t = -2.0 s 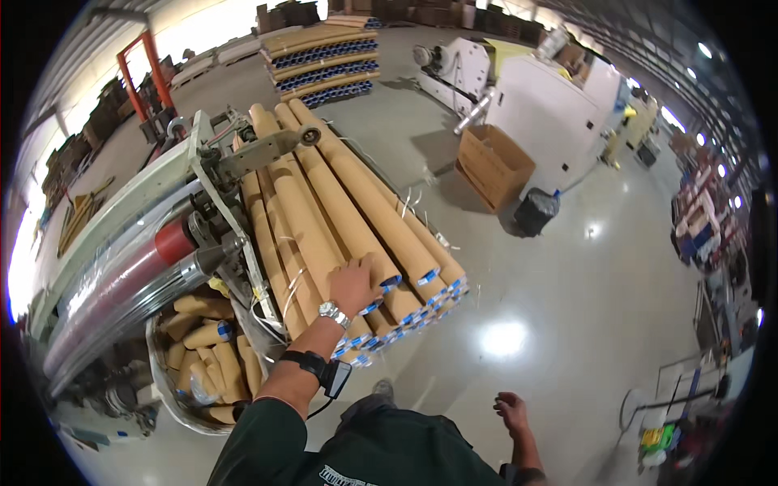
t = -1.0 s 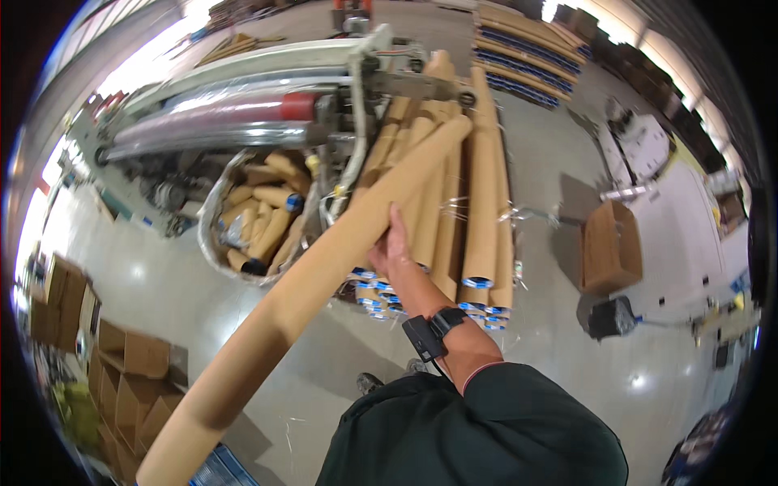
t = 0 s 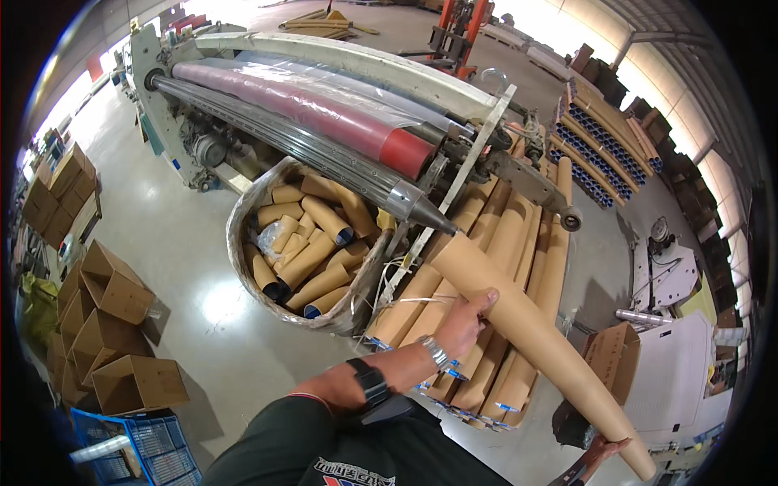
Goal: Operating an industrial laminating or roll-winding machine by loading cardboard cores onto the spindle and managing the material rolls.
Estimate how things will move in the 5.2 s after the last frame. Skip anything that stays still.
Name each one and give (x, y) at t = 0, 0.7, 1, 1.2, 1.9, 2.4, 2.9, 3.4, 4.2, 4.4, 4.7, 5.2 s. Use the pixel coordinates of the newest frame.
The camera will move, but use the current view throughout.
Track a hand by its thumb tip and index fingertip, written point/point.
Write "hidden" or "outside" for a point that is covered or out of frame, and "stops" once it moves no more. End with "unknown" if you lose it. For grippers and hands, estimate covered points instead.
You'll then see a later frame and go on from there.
long cardboard core tube: (535, 334) (555, 322) (519, 282) (495, 263) (322, 154) (322, 154) (357, 182) (279, 153) (227, 107) (198, 92) (182, 88) (169, 82)
short cardboard core with blue lining: (264, 273) (264, 273) (264, 273) (264, 273) (259, 262) (264, 217) (432, 239) (483, 218) (241, 90) (200, 89) (177, 68) (177, 68)
left hand: (493, 291)/(498, 287) (512, 292)/(515, 291) (468, 251)/(471, 248) (446, 236)/(446, 233) (269, 290)/(268, 277) (246, 211)/(265, 200) (354, 198)/(382, 161) (263, 124)/(263, 129) (221, 106)/(226, 112) (197, 154)/(205, 151) (162, 151)/(165, 151) (135, 115)/(132, 117)
right hand: (614, 431)/(627, 432) (640, 407)/(641, 401) (617, 373)/(620, 366) (615, 367)/(617, 361) (299, 246)/(300, 224) (282, 260)/(293, 213) (421, 319)/(460, 288) (490, 308)/(517, 268) (305, 163)/(322, 128) (292, 137)/(315, 115) (233, 114)/(246, 95) (186, 99)/(199, 82)

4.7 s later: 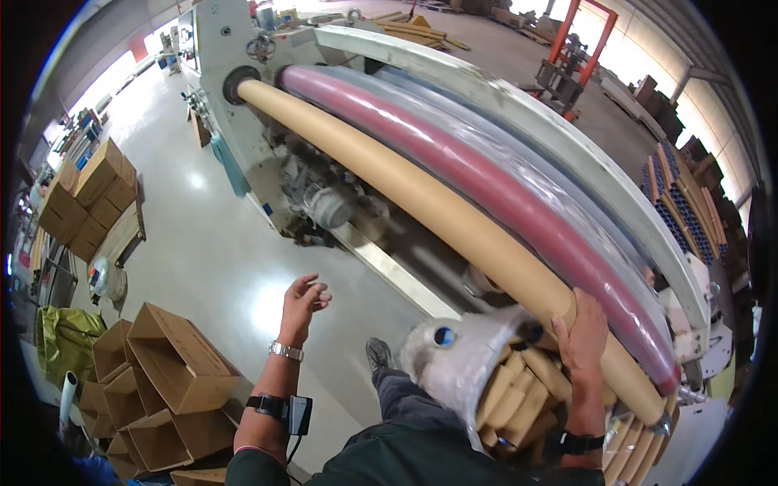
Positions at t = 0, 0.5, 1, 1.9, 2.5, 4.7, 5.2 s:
long cardboard core tube: (399, 181) (321, 135) (313, 122) stops
left hand: (320, 285)/(318, 275) (211, 152)/(203, 151) (200, 104)/(194, 99) (187, 91)/(188, 90) (183, 97)/(189, 94) (180, 54)/(178, 48) (189, 46)/(188, 36)
right hand: (559, 321)/(582, 291) (392, 199)/(417, 163) (356, 103)/(379, 89) (350, 106)/(381, 94) (347, 101)/(376, 93) (298, 115)/(315, 103) (245, 261)/(255, 266)

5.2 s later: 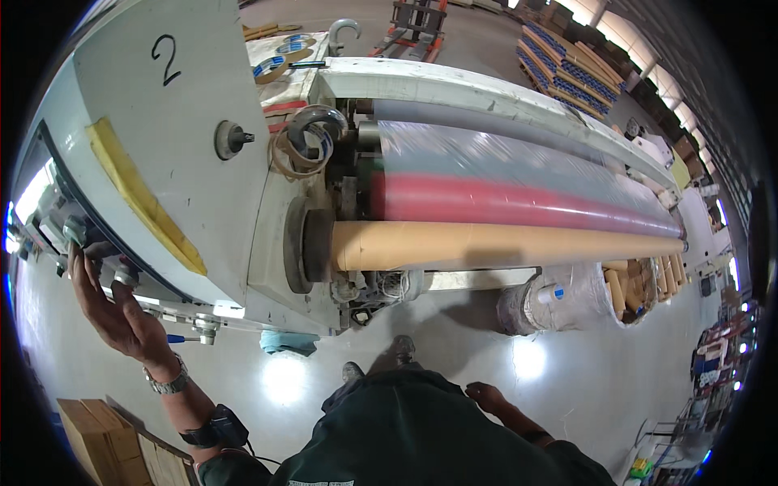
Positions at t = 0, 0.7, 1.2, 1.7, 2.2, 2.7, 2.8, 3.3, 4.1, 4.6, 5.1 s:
left hand: (110, 282)/(75, 257) (119, 265)/(72, 251) (127, 260)/(73, 269) (133, 253)/(79, 255) (142, 265)/(80, 259) (141, 269)/(79, 270) (139, 271)/(78, 272) (115, 319)/(58, 298) unknown
right hand: (466, 395)/(467, 388) (456, 363)/(454, 365) (465, 397)/(462, 400) (469, 397)/(466, 398) (446, 422)/(444, 424) (431, 424)/(427, 424) (436, 419)/(432, 420) (441, 417)/(437, 416) (441, 429)/(438, 428) (441, 425)/(437, 425) (436, 429)/(431, 428)

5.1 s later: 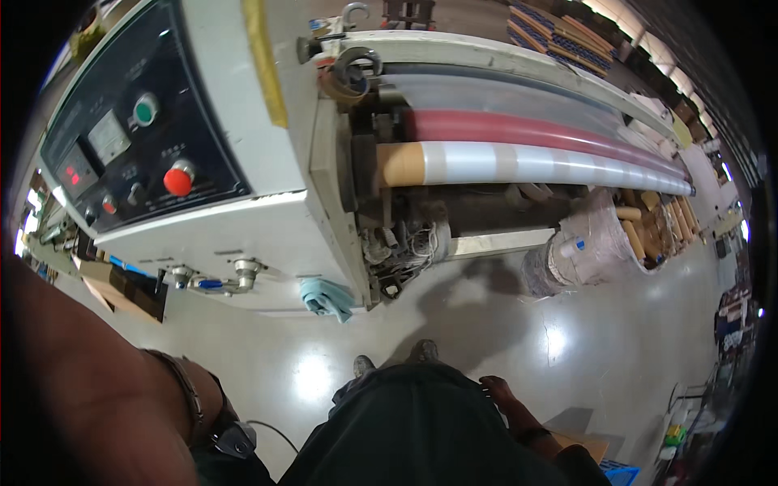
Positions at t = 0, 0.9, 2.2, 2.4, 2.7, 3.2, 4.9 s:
right hand: (484, 379)/(479, 382) (463, 376)/(462, 380) (472, 372)/(469, 376) (473, 373)/(472, 375) (479, 368)/(476, 369) (480, 363)/(480, 364) (474, 379)/(471, 385)

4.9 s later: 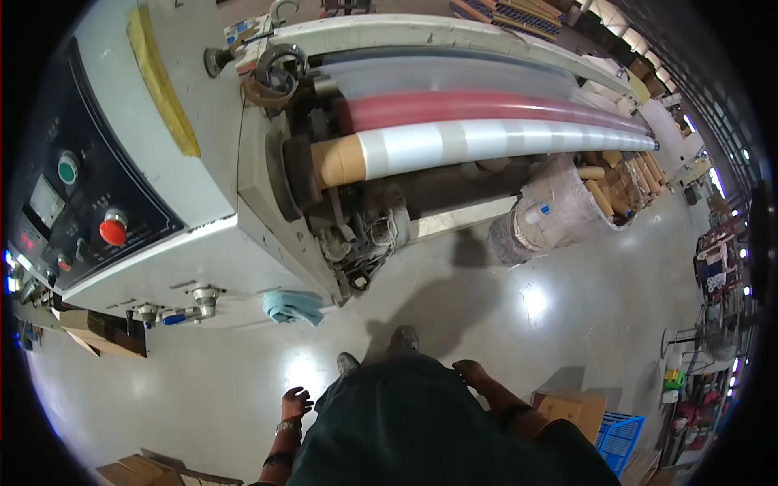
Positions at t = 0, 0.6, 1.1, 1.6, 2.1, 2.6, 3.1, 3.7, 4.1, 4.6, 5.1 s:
left hand: (307, 391)/(304, 388) (309, 388)/(305, 383) (308, 386)/(304, 379) (313, 389)/(306, 381) (316, 397)/(309, 384) (309, 391)/(306, 385) (289, 397)/(287, 392) (317, 406)/(313, 400) (305, 397)/(309, 399) (310, 395)/(311, 397) (308, 396)/(309, 393)
right hand: (455, 363)/(453, 369) (454, 363)/(452, 369) (453, 359)/(451, 365) (453, 360)/(451, 367) (450, 366)/(450, 364) (452, 363)/(449, 369) (449, 388)/(445, 388) (463, 373)/(458, 373) (451, 379)/(449, 382) stops

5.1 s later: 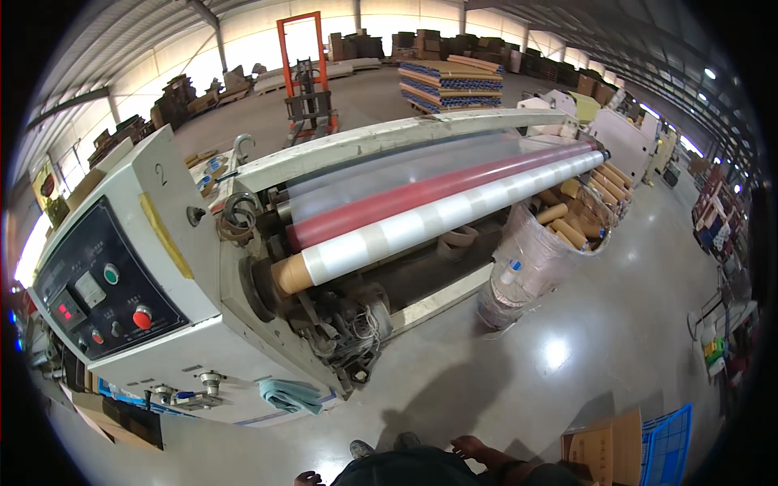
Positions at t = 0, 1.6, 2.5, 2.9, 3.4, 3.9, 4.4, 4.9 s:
left hand: (313, 474)/(315, 472) (320, 477)/(318, 473) (339, 482)/(336, 477) outside/(336, 483) outside/(334, 485) outside/(280, 484) (170, 429)/(153, 420) (174, 399)/(171, 396)
right hand: (452, 441)/(452, 445) (454, 441)/(453, 444) (468, 439)/(467, 441) (467, 436)/(467, 438) (466, 436)/(465, 438) (457, 438)/(456, 440) (346, 411)/(343, 404) (193, 408)/(182, 391)

